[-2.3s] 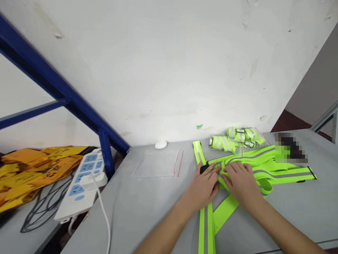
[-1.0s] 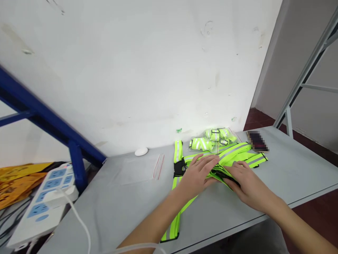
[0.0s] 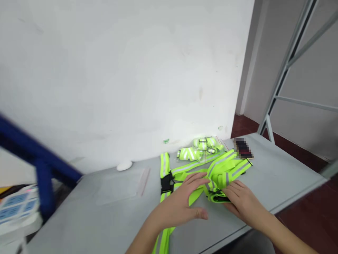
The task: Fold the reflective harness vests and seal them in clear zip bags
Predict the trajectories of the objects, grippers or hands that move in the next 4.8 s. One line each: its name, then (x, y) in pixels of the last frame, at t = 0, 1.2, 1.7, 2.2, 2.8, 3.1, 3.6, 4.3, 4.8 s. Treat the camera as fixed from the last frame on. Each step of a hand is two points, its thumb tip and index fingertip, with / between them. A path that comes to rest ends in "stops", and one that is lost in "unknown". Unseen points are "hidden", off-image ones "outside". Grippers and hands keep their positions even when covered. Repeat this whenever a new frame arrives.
neon reflective harness vest: (224, 176) (243, 191) (231, 155) (208, 187) (190, 203) (189, 195) (195, 193) (195, 190) (195, 189)
right hand: (223, 200)/(220, 196) (249, 197)/(253, 201) (237, 149)/(234, 152) (232, 221)/(223, 220) (221, 200)/(217, 200) (223, 195)/(215, 194) (228, 196)/(220, 194) (231, 193)/(221, 189) (233, 192)/(223, 187)

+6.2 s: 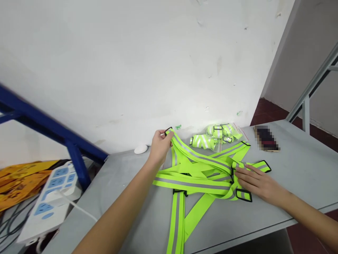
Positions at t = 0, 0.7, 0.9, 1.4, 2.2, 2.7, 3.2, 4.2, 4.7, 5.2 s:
neon reflective harness vest: (207, 173) (207, 175) (202, 189) (203, 191) (192, 173) (191, 168) (193, 168) (203, 168) (204, 166) (209, 168)
left hand: (174, 132)/(170, 133) (230, 217)/(228, 193) (218, 216)/(216, 206) (207, 209)/(207, 210) (194, 182)/(198, 181) (195, 191)/(198, 175) (190, 169)/(192, 157) (197, 150)/(197, 149) unknown
right hand: (246, 186)/(237, 182) (230, 207)/(221, 202) (217, 212)/(214, 210) (222, 224)/(213, 202) (203, 190)/(199, 177) (199, 185)/(196, 169) (196, 173)/(191, 156) (206, 162)/(202, 147) (207, 176)/(202, 157) (219, 164)/(214, 161)

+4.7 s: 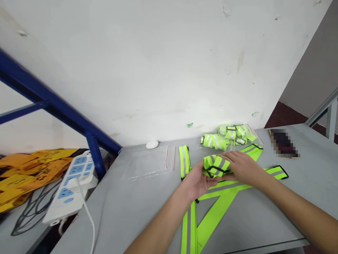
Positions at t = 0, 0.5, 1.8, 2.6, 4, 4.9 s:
neon reflective harness vest: (218, 167) (223, 169) (222, 165) (218, 176) (226, 165) (226, 178)
right hand: (220, 177)/(216, 157) (232, 165)/(227, 162) (222, 161)/(220, 167) (214, 188)/(214, 170) (226, 159)/(227, 159) (222, 181)/(224, 178)

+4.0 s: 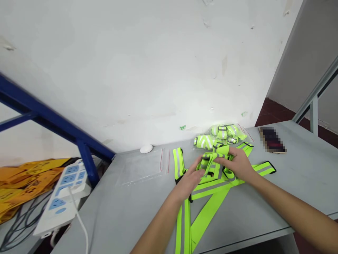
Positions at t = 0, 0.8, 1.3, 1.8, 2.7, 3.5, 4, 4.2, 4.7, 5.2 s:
neon reflective harness vest: (215, 164) (216, 176) (218, 174) (220, 174) (216, 162) (222, 180) (220, 187) (206, 182) (203, 177) (206, 160)
left hand: (207, 169)/(210, 159) (211, 157)/(210, 151) (221, 164)/(228, 161) (217, 163)/(218, 171) (207, 166)/(203, 155) (208, 179)/(207, 166) (215, 189)/(215, 174) (210, 177)/(212, 168) (208, 167)/(202, 161) (204, 167)/(198, 165)
right hand: (215, 159)/(217, 159) (212, 180)/(215, 177) (213, 180)/(210, 171) (221, 166)/(217, 162) (221, 164)/(221, 133) (215, 165)/(209, 163) (204, 165)/(190, 165) (202, 180)/(193, 160) (190, 209)/(190, 162) (225, 144)/(223, 143)

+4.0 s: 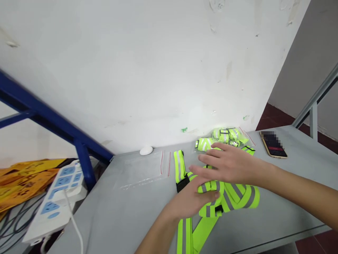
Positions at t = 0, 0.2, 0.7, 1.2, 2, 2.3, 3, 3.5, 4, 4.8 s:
neon reflective harness vest: (224, 192) (210, 186) (207, 181) (210, 163) (208, 162) (206, 159) (214, 167) (221, 169) (210, 181) (211, 208)
clear zip bag: (140, 169) (140, 169) (140, 169) (140, 169) (140, 169) (140, 169) (140, 169) (140, 169) (139, 172) (204, 163)
left hand: (219, 193)/(218, 178) (214, 181)/(216, 172) (212, 171)/(205, 164) (208, 170)/(202, 169) (197, 162)/(191, 161) (203, 165)/(198, 165) (215, 177)/(216, 173) (224, 196)/(212, 155) (164, 166)/(160, 167) (208, 184)/(206, 186)
right hand: (209, 169)/(195, 168) (206, 184)/(197, 163) (195, 214)/(195, 166) (229, 148)/(227, 146) (237, 164)/(232, 166) (236, 151)/(227, 142) (221, 163)/(214, 164) (214, 170)/(220, 157) (226, 179)/(209, 173) (216, 209)/(209, 203)

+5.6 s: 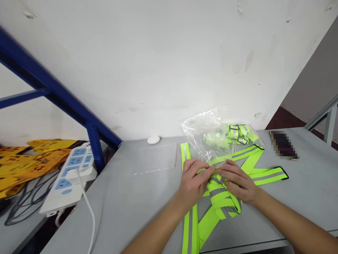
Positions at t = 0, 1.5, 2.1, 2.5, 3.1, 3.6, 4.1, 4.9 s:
neon reflective harness vest: (223, 195) (226, 186) (225, 176) (220, 173) (216, 170) (212, 173) (212, 167) (211, 154)
clear zip bag: (206, 138) (208, 151) (207, 158) (205, 160) (199, 161) (210, 149) stops
right hand: (227, 183)/(225, 192) (228, 183)/(228, 179) (227, 171)/(223, 169) unknown

